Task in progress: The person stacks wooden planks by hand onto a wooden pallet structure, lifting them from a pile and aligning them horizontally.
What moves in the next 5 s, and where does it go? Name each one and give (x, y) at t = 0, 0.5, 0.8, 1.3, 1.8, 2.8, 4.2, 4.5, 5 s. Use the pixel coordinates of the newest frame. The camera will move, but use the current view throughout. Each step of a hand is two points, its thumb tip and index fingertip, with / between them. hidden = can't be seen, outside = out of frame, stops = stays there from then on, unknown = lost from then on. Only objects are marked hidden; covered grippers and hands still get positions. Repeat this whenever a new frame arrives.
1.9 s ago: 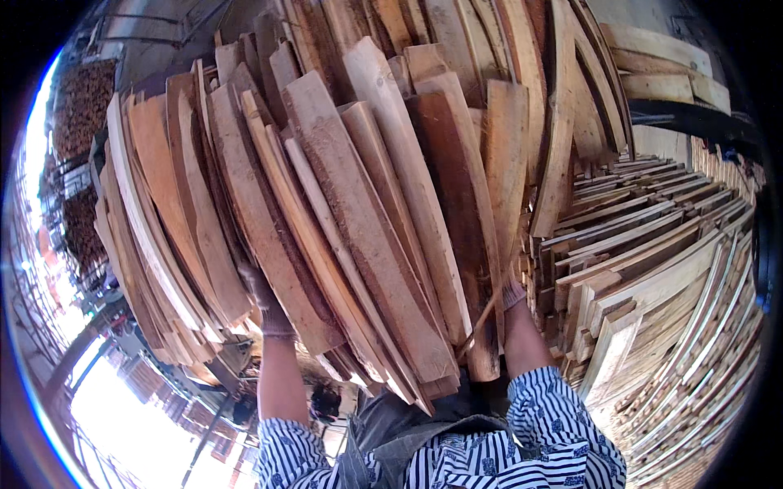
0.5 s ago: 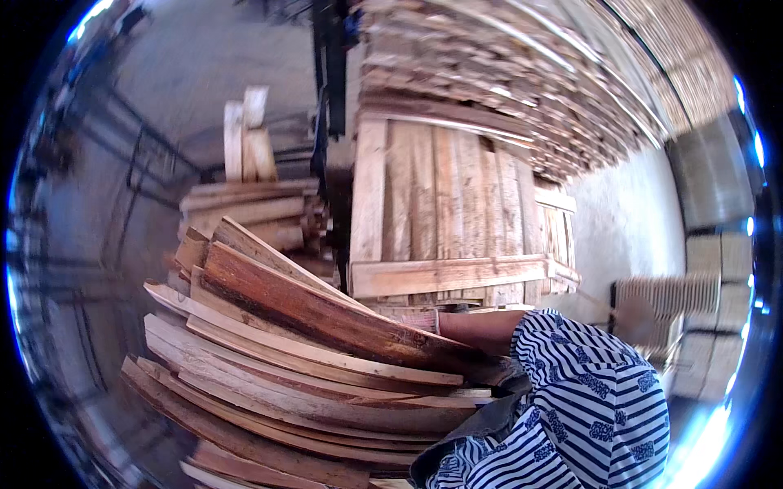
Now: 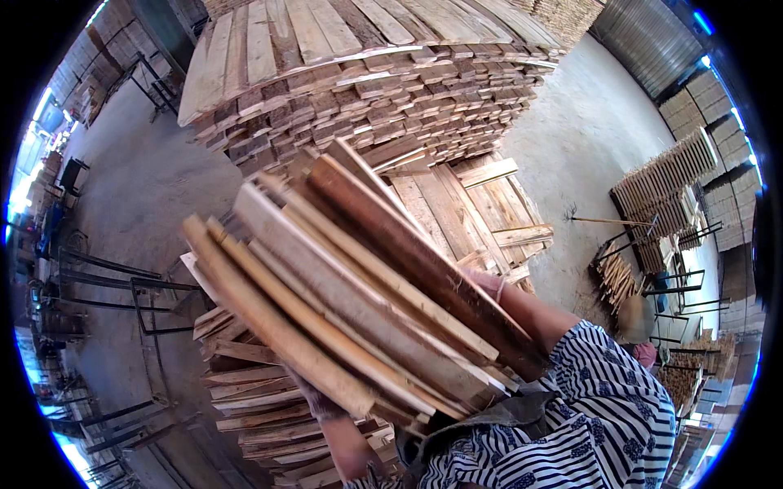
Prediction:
large bundle of wooden planks: (355, 300) (392, 270) (391, 267) (407, 261) (390, 278) (370, 276) stops
bunch of reddish-brown planks: (422, 257) (446, 240) (440, 241) (461, 239) (527, 150) (503, 207) (493, 216) (484, 215) (496, 212)
left hand: (306, 359)/(315, 345) (331, 281)/(292, 264) (343, 255)/(299, 271) (345, 247)/(301, 259) (347, 254)/(303, 255) (335, 269)/(291, 269) (335, 267)/(296, 271) (329, 271)/(289, 273) (338, 263)/(296, 269)
right hand: (440, 249)/(425, 262) (443, 226)/(453, 209) (438, 249)/(450, 212) (444, 228)/(448, 200) (532, 187)/(546, 143) (502, 224)/(516, 203) (494, 214)/(495, 211) (481, 225)/(491, 205) (495, 225)/(499, 202)

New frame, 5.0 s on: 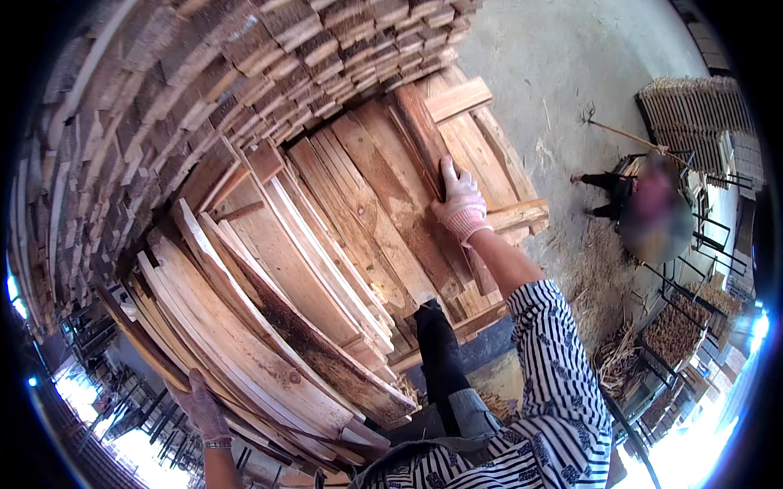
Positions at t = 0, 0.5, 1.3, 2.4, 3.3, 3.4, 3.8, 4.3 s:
bunch of reddish-brown planks: (443, 177) (420, 186) (449, 191) stops
bunch of dark-stained planks: (300, 328) (300, 328) (300, 328) (315, 314) (370, 217) (386, 221) (420, 195) (461, 170)
left hand: (190, 369)/(167, 370) (193, 367)/(168, 372) (201, 363)/(169, 369) (205, 356)/(173, 361) (200, 356)/(167, 362) (198, 361)/(167, 366) (194, 367)/(165, 366) (185, 368)/(164, 363)
right hand: (439, 203)/(450, 158) (416, 214)/(422, 168) (306, 283)/(311, 227) (256, 313)/(284, 271) (384, 269)/(425, 206) (406, 270)/(442, 212) (423, 229)/(448, 194) (466, 167)/(475, 150)

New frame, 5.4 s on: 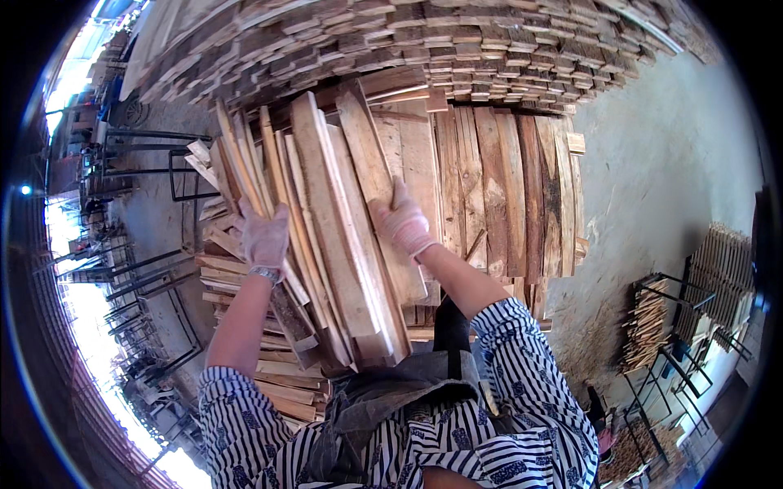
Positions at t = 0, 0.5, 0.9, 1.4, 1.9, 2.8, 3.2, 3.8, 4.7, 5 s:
large bundle of wooden planks: (318, 232) (293, 240) (294, 248) (314, 247) (310, 249) (307, 246) (318, 241) (304, 252) (314, 245) (317, 245)
bunch of pale planks: (379, 196) (342, 232) (336, 237) (485, 142) (509, 180) (560, 193) (572, 182) (566, 188) (574, 196) (574, 196)
bunch of tan-brown planks: hidden hidden hidden hidden hidden hidden hidden (353, 251) (389, 231) (446, 223)
left hand: (281, 206)/(238, 198) (281, 207)/(245, 204) (289, 208)/(250, 200) (279, 209)/(238, 203) (265, 212)/(233, 203) (272, 212)/(237, 199) (279, 206)/(243, 195) (260, 219)/(228, 212) (282, 210)/(243, 205) (286, 209)/(244, 202)
right hand: (380, 196)/(399, 174) (328, 251)/(356, 203) (317, 249)/(343, 217) (461, 232)/(532, 173) (497, 222)/(526, 208) (563, 200)/(571, 194) (560, 204)/(577, 181) (562, 186)/(576, 172) (354, 217)/(390, 182) (429, 219)/(462, 190)

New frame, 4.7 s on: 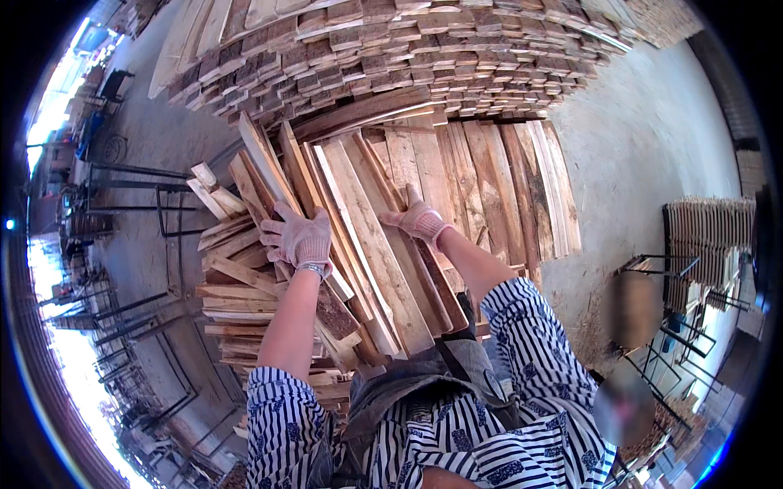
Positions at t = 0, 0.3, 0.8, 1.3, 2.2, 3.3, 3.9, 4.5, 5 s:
large bundle of wooden planks: (349, 244) (350, 245) (334, 248) (330, 249) (319, 247) (331, 245) (340, 240) (340, 225) (331, 245)
bunch of tan-brown planks: (410, 232) (469, 214) (541, 207) (512, 194) (511, 161) (500, 132) stops
pair of light wooden planks: (379, 244) (379, 244) (379, 244) (379, 244) (379, 244) (379, 244) (400, 194) (427, 211) (463, 237)
left hand: (316, 211)/(275, 208) (319, 210)/(275, 205) (309, 208)/(266, 200) (297, 214)/(257, 210) (292, 230)/(253, 222) (307, 227)/(272, 208) (315, 217)/(284, 202) (309, 212)/(277, 198) (293, 206)/(271, 198)
right hand: (384, 217)/(410, 186) (463, 206)/(484, 183) (510, 212)/(531, 205) (514, 212)/(526, 205) (515, 161)/(502, 143) (369, 220)/(386, 201) (392, 199)/(404, 184) (410, 196)/(425, 169) (448, 218)/(446, 190)

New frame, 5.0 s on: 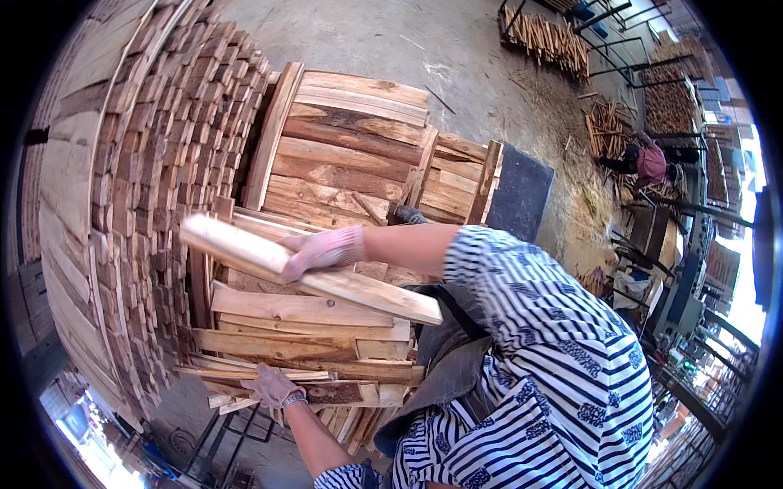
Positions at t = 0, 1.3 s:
large bundle of wooden planks: (306, 348) (302, 383)
pair of light wooden planks: (312, 271) (416, 179)
left hand: (259, 367)/(247, 380) (251, 389)/(243, 396)
right hand: (286, 283)/(277, 250) (409, 172)/(407, 175)

